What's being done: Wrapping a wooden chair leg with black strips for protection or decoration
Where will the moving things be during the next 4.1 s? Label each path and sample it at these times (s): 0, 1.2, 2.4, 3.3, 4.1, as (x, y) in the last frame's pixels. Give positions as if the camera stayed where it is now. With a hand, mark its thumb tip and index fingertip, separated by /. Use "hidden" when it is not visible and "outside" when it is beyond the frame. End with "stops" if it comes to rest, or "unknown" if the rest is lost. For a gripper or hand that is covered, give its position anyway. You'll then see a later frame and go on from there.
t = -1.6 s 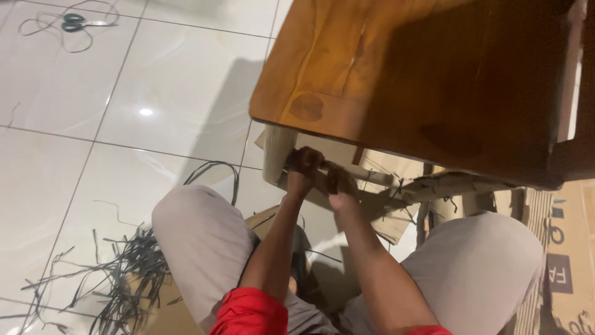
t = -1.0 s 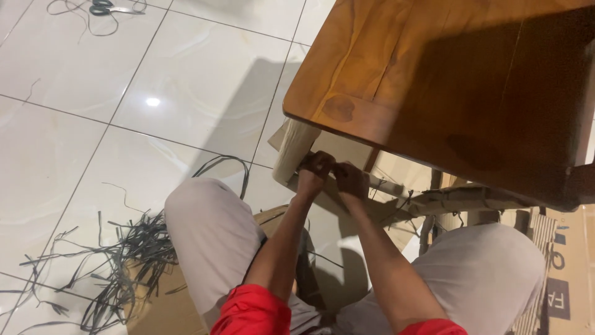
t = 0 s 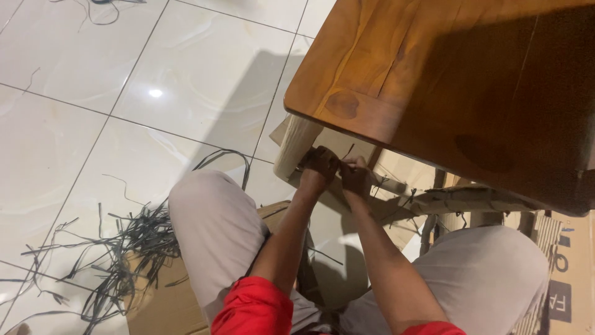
short black tie strip: (344, 156) (337, 158) (335, 162) (337, 168) (344, 162)
left hand: (336, 158)/(334, 163) (337, 155)/(335, 157) (335, 155)/(333, 161) (334, 155)/(334, 155) (327, 150)/(289, 129)
right hand: (340, 160)/(344, 165) (340, 160)/(341, 164) (338, 161)/(337, 168) (318, 212)/(318, 217) (311, 217)/(312, 220)

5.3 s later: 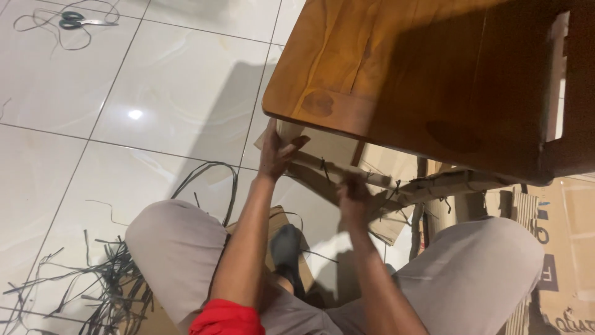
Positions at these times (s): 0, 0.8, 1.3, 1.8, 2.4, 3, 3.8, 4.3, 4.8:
wooden chair: (418, 88) (414, 76) (405, 60) (404, 62) (423, 71) (421, 73) (392, 63) (392, 57) (394, 50)
cardboard leg sleeve: (287, 135) (288, 109) (282, 79) (283, 85) (301, 132) (308, 156) (325, 157) (337, 158) (347, 156)
left hand: (312, 138)/(289, 107) (312, 114)/(293, 92) (300, 90)/(288, 67) (301, 93)/(291, 75) (320, 134)/(299, 115) (331, 152)/(311, 143) (342, 163)/(327, 152) (363, 152)/(339, 140) (380, 164)/(352, 145)
right hand: (347, 182)/(371, 180) (482, 100)/(454, 117) (462, 61)/(442, 77) (458, 69)/(443, 82) (502, 97)/(473, 115) (575, 127)/(572, 128) (585, 69)/(554, 51) (594, 34)/(543, 32) (451, 116)/(440, 121)

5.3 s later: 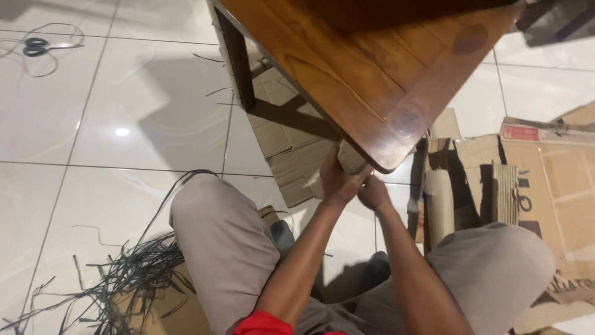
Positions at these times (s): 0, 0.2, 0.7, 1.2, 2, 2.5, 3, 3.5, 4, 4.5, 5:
wooden chair: (372, 56) (361, 53) (367, 71) stops
black plastic strip: hidden hidden hidden hidden hidden hidden (178, 248) (172, 231) (254, 192) (263, 204) (282, 212)
cardboard leg sleeve: (351, 159) (348, 159) (345, 164) (342, 169) (326, 182) stops
left hand: (381, 163)/(356, 148) (379, 161)/(352, 146) (364, 179)/(327, 147) (352, 187)/(323, 158) (279, 199)/(264, 196) (228, 220)/(208, 228) (205, 220)/(184, 234) (205, 210)/(192, 214) (286, 207)/(289, 204) (287, 227)/(293, 237) (276, 188)/(279, 188)
right hand: (358, 185)/(360, 185) (347, 200)/(348, 194) (339, 204)/(345, 191) (338, 200)/(345, 192) (302, 245)/(307, 235) (279, 257)/(282, 235) (274, 254)/(277, 235) (271, 241)/(277, 230) (293, 195)/(294, 198) (297, 198)/(296, 197) (300, 207)/(302, 207)

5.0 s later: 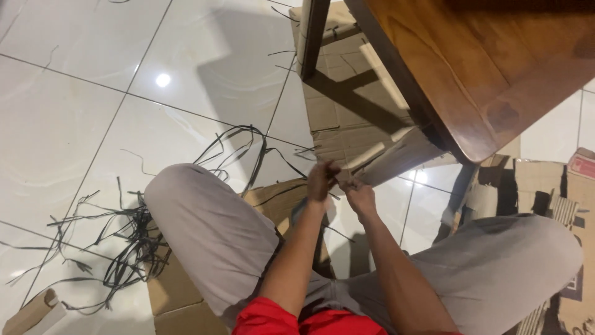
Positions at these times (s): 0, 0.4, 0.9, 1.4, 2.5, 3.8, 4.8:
black plastic strip: (327, 186) (342, 194) (357, 196) (364, 183) (391, 191) (414, 184) (404, 154)
cardboard leg sleeve: (392, 158) (392, 158) (392, 158) (392, 158) (392, 158) (410, 137) (403, 137)
left hand: (330, 160)/(332, 162) (318, 156)/(323, 161) (345, 163)/(344, 167) (349, 161)/(365, 164) (360, 150)/(365, 151) (429, 156)/(411, 121) (409, 150)/(395, 100)
right hand: (344, 186)/(345, 187) (362, 205)/(368, 209) (353, 205)/(355, 186) (371, 185)/(366, 200) (421, 180)/(418, 180) (437, 152)/(428, 149) (411, 155)/(425, 121)

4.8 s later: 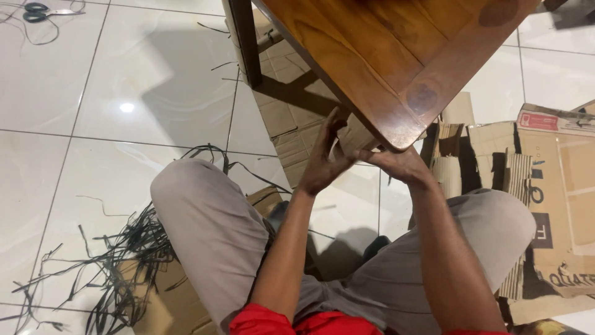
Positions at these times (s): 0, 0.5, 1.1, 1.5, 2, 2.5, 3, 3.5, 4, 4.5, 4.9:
black plastic strip: (358, 156) (334, 135) (351, 148) (354, 151) (356, 150) (361, 152) (362, 155) (357, 156) (353, 156) (356, 156) (357, 164)
cardboard leg sleeve: (354, 140) (348, 146) (356, 140) (354, 141) (340, 143) stops
left hand: (361, 152)/(339, 106) (336, 130)/(336, 127) (348, 153)/(350, 152) (359, 158)/(364, 158) (360, 160)/(365, 159) (368, 162)/(370, 160) (370, 161)/(371, 164) (369, 168)/(366, 173) (371, 174)/(367, 175) (370, 177)/(363, 178) (362, 170)/(362, 164)
right hand: (364, 157)/(374, 119) (350, 150)/(361, 137) (353, 148)/(365, 131) (356, 151)/(363, 136) (361, 150)/(377, 141) (383, 152)/(380, 155) (373, 171)/(372, 170) (365, 184)/(361, 188) (360, 156)/(365, 157) (356, 159)/(357, 162) (368, 158)/(361, 165)

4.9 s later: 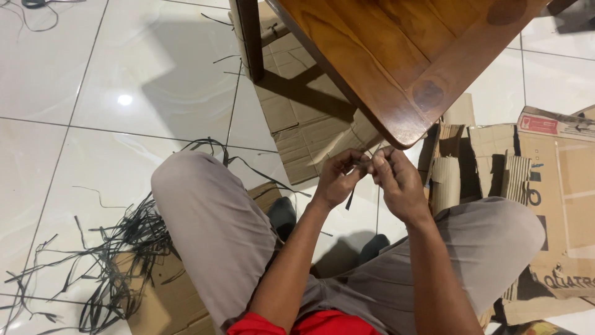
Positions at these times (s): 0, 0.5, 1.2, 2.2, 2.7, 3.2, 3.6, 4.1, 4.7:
black plastic strip: (365, 162) (371, 161) (364, 156) (361, 154) (354, 157) (356, 148) (359, 146) (361, 147) (356, 145)
left hand: (369, 168)/(370, 162) (369, 162)/(371, 163) (363, 158)/(363, 162) (361, 154)/(373, 166) (341, 144)/(345, 149) (329, 124)/(331, 141) (333, 115)/(337, 124) (331, 128)/(337, 138) (353, 143)/(354, 149)
right hand: (377, 156)/(370, 163) (381, 172)/(376, 165) (372, 160)/(370, 157) (361, 164)/(364, 174) (364, 165)/(360, 166) (380, 160)/(376, 163) (374, 161)/(375, 157) (380, 162)/(378, 158) (367, 161)/(362, 156)

